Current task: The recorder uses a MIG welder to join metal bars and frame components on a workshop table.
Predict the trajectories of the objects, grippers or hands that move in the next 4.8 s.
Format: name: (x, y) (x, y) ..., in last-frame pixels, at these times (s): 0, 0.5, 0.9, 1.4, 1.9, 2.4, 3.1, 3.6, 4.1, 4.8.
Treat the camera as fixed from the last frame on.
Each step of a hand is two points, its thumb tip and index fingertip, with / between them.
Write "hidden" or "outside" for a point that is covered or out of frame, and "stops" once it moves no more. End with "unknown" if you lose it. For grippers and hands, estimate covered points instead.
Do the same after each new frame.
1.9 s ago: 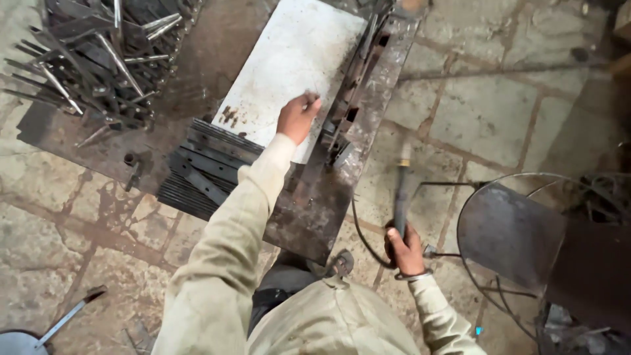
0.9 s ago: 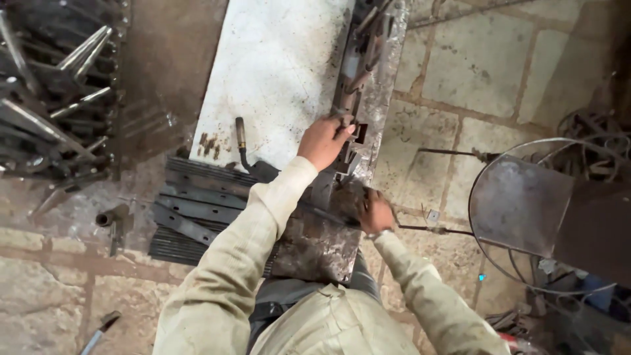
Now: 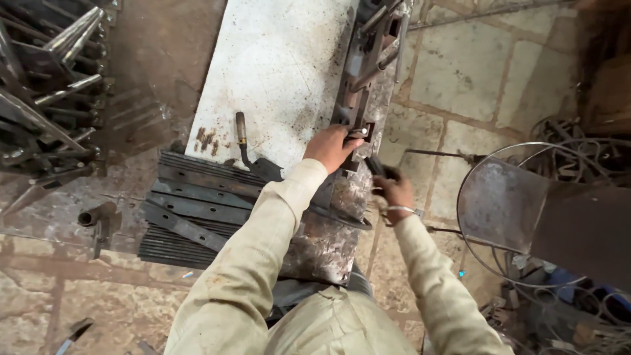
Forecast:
MIG welding torch: (262, 169) (262, 169) (262, 169) (262, 169) (250, 159) (294, 218) (375, 220) (364, 199) (374, 214) (374, 245)
short steel rod: (357, 133) (352, 137) (351, 136) (345, 139) hidden hidden hidden hidden (345, 134) (317, 123)
short dark metal plate with rounded end: (381, 170) (379, 139) (374, 133) (362, 125) stops
left hand: (361, 140)/(349, 132) (358, 144)/(348, 130) (360, 148)/(350, 131) (364, 153)/(352, 133) (355, 142)/(338, 131) (352, 148)/(334, 131) (355, 147)/(340, 123) (352, 146)/(339, 124) (341, 145)/(339, 129) (326, 144)/(324, 129)
right hand: (376, 176)/(378, 166) (380, 148)/(387, 131) (376, 141)/(381, 125) (365, 153)/(375, 136) (278, 202)/(281, 184) (310, 241)/(312, 214) (373, 232)/(371, 230) (363, 205)/(362, 206) (373, 221)/(369, 221) (378, 257)/(374, 255)

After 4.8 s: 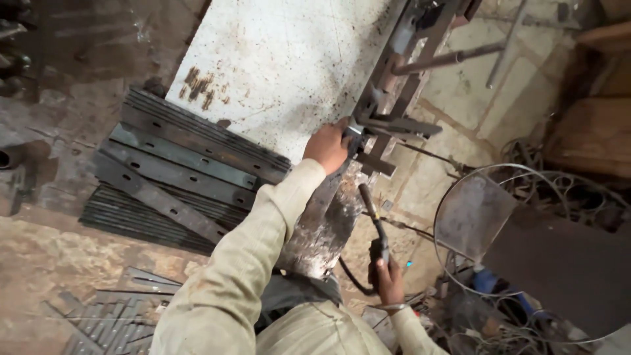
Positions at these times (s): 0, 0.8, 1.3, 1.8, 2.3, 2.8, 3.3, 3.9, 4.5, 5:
MIG welding torch: (381, 247) (365, 236) (367, 228) (370, 225) (371, 232) (378, 238) (407, 123) (329, 60) (330, 54) (377, 45)
short steel rod: (373, 123) (373, 123) (356, 134) (354, 129) (351, 122) (354, 98) stops
left hand: (348, 139)/(348, 121) (324, 135)/(323, 123) (349, 117)/(335, 108) (351, 114)/(333, 103) (339, 110)/(337, 97) (330, 122)/(329, 111) (327, 112)/(332, 114) (329, 115)/(329, 91) (331, 110)/(332, 87) (326, 105)/(326, 85)
right hand: (380, 258)/(373, 253) (364, 254)/(363, 248) (363, 247)/(365, 240) (366, 245)/(367, 236) (366, 250)/(365, 244) (378, 260)/(382, 244) (433, 164)/(430, 135) (346, 77)/(367, 64) (349, 64)/(375, 55) (406, 76)/(412, 64)

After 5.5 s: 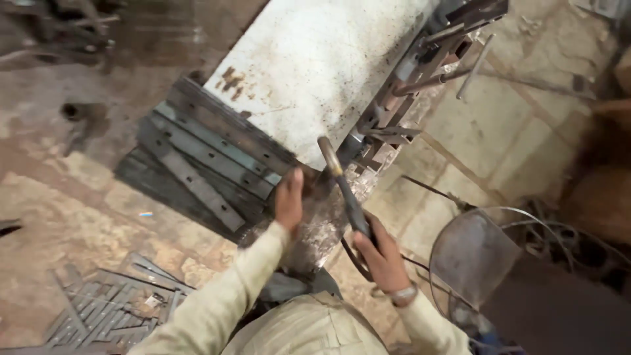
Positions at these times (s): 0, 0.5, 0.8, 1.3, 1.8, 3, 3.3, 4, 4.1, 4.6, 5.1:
MIG welding torch: (354, 209) (228, 182) (208, 190) (229, 157) (231, 124) stops
short steel rod: (377, 133) hidden hidden hidden hidden (376, 82) (391, 79) (401, 67) (401, 66) (397, 65) (401, 63)
T-handle clamp screw: (436, 79) (436, 79) hidden hidden hidden outside outside outside outside outside outside
left hand: (298, 174)/(312, 172) (247, 210)/(260, 213) (217, 214)/(228, 213) (283, 195)/(248, 191) (359, 156)/(329, 148) (361, 87)/(362, 73) (376, 81)/(374, 69) (384, 67)/(382, 61) (383, 67)/(380, 60) (380, 66)/(376, 67) (383, 63)/(378, 68)
right hand: (356, 234)/(357, 211) (350, 251)/(347, 217) (400, 278)/(397, 257) (435, 221)/(430, 202) (455, 106)/(442, 96) outside outside outside outside outside outside

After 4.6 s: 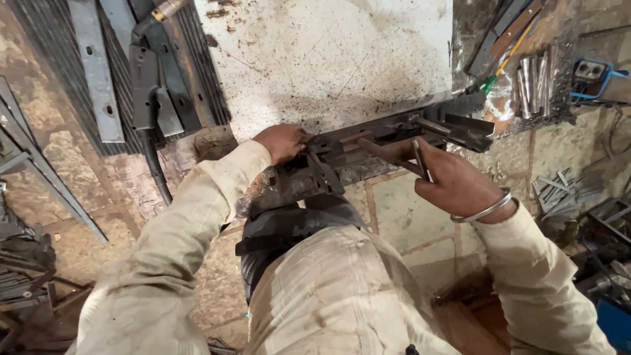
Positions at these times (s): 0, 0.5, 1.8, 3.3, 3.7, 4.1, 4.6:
left hand: (302, 146)/(305, 145) (304, 146)/(303, 147) (301, 147)/(309, 139) (320, 144)/(323, 133) (321, 137)/(321, 131) (298, 149)/(305, 140) (295, 151)/(306, 140)
right hand: (421, 185)/(398, 148) (419, 176)/(403, 170) (431, 171)/(415, 171) (345, 186)/(345, 180) (346, 183)/(347, 178) (372, 170)/(375, 158) (373, 154)/(365, 136)

